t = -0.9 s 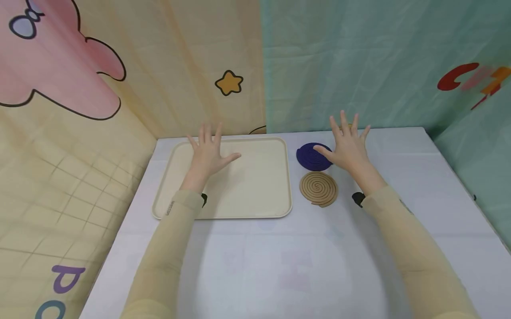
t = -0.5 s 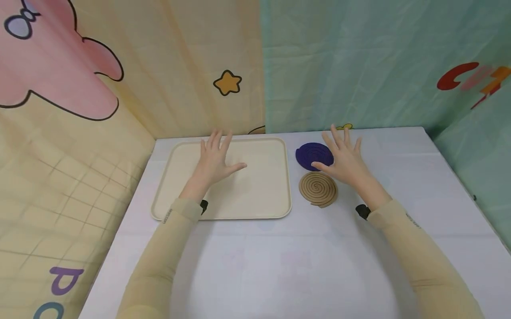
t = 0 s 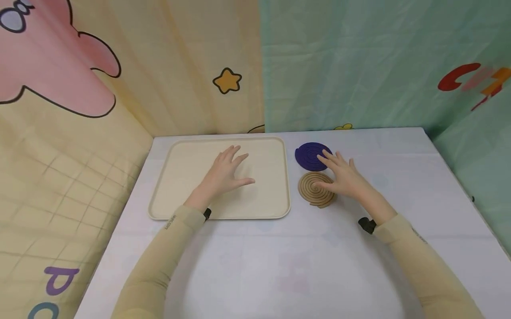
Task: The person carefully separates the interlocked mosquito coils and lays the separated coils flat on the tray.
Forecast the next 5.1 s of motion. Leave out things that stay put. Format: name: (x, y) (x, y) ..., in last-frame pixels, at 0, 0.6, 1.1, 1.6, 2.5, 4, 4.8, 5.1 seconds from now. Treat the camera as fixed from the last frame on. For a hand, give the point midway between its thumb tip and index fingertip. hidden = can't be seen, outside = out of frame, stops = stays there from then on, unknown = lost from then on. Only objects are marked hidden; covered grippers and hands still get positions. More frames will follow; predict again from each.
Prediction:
tan spiral mosquito coil: (316, 189) (316, 189) (316, 189) (316, 189) (316, 188) (302, 168) (267, 165) (265, 171)
tan spiral mosquito coil: (318, 190) (318, 190) (318, 190) (318, 190) (317, 189) (304, 169) (270, 165) (268, 171)
left hand: (249, 168) (277, 171) (300, 178) (303, 182) (303, 184) (299, 161) (263, 157) (262, 162)
right hand: (316, 170) (318, 173) (319, 177) (319, 178) (320, 179) (304, 161) (276, 165) (281, 162)

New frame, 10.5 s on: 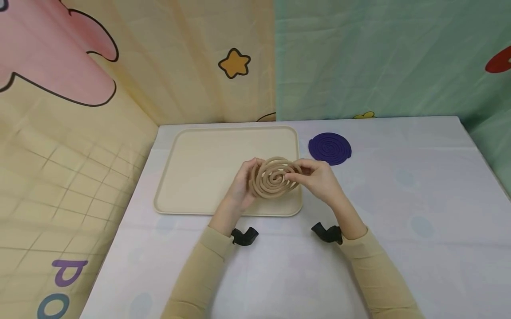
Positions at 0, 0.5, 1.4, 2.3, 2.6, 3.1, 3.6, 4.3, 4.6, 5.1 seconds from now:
tan spiral mosquito coil: (273, 178) (271, 181) (271, 190) (271, 179) (270, 188) (272, 187) (271, 183) (270, 186) (270, 188) (271, 196)
tan spiral mosquito coil: (276, 179) (274, 183) (273, 192) (273, 181) (273, 189) (274, 189) (274, 185) (273, 188) (274, 192) (276, 198)
left hand: (262, 164) (263, 168) (266, 176) (255, 168) (260, 172) (259, 176) (256, 173) (255, 174) (257, 177) (269, 180)
right hand: (285, 175) (283, 177) (278, 186) (283, 175) (279, 182) (282, 182) (284, 178) (282, 185) (280, 188) (280, 196)

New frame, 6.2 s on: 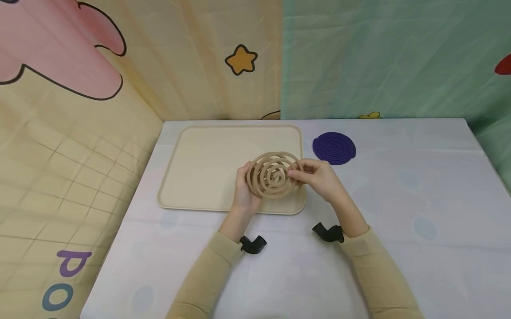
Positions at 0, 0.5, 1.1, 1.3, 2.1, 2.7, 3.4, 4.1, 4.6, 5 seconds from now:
tan spiral mosquito coil: (268, 175) (258, 171) (248, 171) (246, 169) (230, 178) (230, 188) stops
tan spiral mosquito coil: (278, 175) (280, 165) (286, 163) (288, 162) (280, 173) (275, 182) (277, 184) (276, 187) stops
left hand: (253, 165) (243, 164) (230, 161) (226, 160) (217, 163) (228, 172) (229, 187) (225, 187) (225, 186) (228, 172)
right hand: (291, 176) (288, 167) (295, 163) (297, 161) (286, 169) (280, 174) (282, 178) (285, 177) (287, 178) (294, 169)

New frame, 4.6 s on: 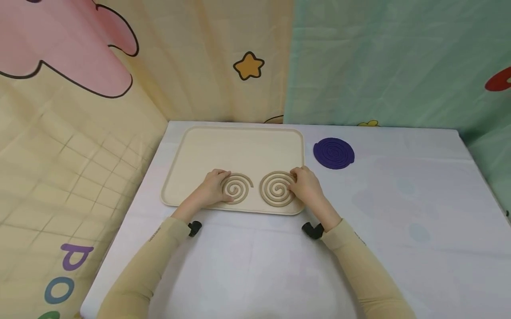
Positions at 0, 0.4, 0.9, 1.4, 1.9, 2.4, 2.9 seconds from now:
left hand: (229, 186) (232, 172) (291, 147) (321, 154) (322, 151) (319, 151) (318, 148)
right hand: (289, 180) (296, 171) (338, 140) (343, 146) (346, 148) (350, 154) (347, 150)

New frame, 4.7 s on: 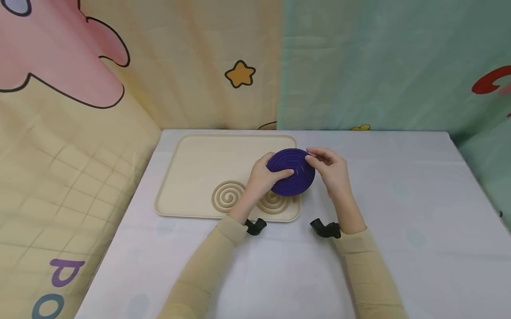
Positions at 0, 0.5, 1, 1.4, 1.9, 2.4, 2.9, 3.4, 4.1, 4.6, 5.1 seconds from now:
purple interlocked mosquito coils: (291, 172) (277, 160) (283, 169) (281, 167) (278, 168) (281, 175) (279, 178) (277, 177) (282, 189) (276, 174) (273, 171)
left hand: (287, 164) (271, 152) (279, 160) (279, 158) (276, 161) (278, 168) (276, 171) (274, 170) (281, 183) (271, 168) (267, 167)
right hand: (307, 152) (300, 165) (299, 164) (298, 164) (293, 168) (294, 167) (290, 172) (290, 170) (286, 175) (287, 169) (284, 175)

